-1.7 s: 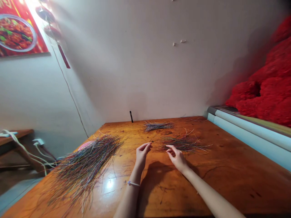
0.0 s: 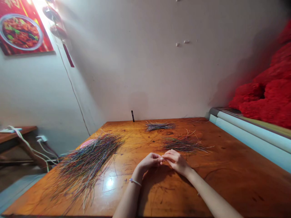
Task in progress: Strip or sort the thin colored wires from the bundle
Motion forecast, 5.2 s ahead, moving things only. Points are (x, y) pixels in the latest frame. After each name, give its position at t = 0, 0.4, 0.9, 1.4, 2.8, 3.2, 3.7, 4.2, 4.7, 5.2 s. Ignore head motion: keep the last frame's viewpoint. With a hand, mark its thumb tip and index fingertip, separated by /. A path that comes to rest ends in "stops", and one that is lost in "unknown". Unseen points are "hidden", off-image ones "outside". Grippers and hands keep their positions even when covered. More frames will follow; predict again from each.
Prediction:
left hand: (163, 160)/(162, 165) (164, 161)/(163, 166) (164, 162)/(163, 167) (164, 163)/(164, 164) (164, 159)/(162, 158) (164, 160)/(163, 158) (165, 159)/(164, 161) stops
right hand: (166, 159)/(162, 159) (165, 159)/(161, 161) (165, 160)/(164, 164) (165, 161)/(167, 164) (164, 158)/(165, 157) stops

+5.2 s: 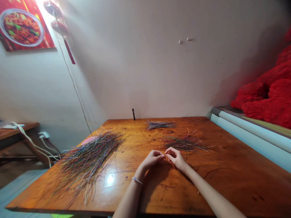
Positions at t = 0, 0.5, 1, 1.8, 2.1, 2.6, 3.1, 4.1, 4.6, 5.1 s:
left hand: (166, 157)/(165, 161) (164, 154)/(164, 158) (165, 155)/(165, 157) (165, 157)/(165, 157) (166, 157)/(165, 158) (166, 157)/(165, 158) (166, 157)/(165, 159) (165, 154)/(166, 153) stops

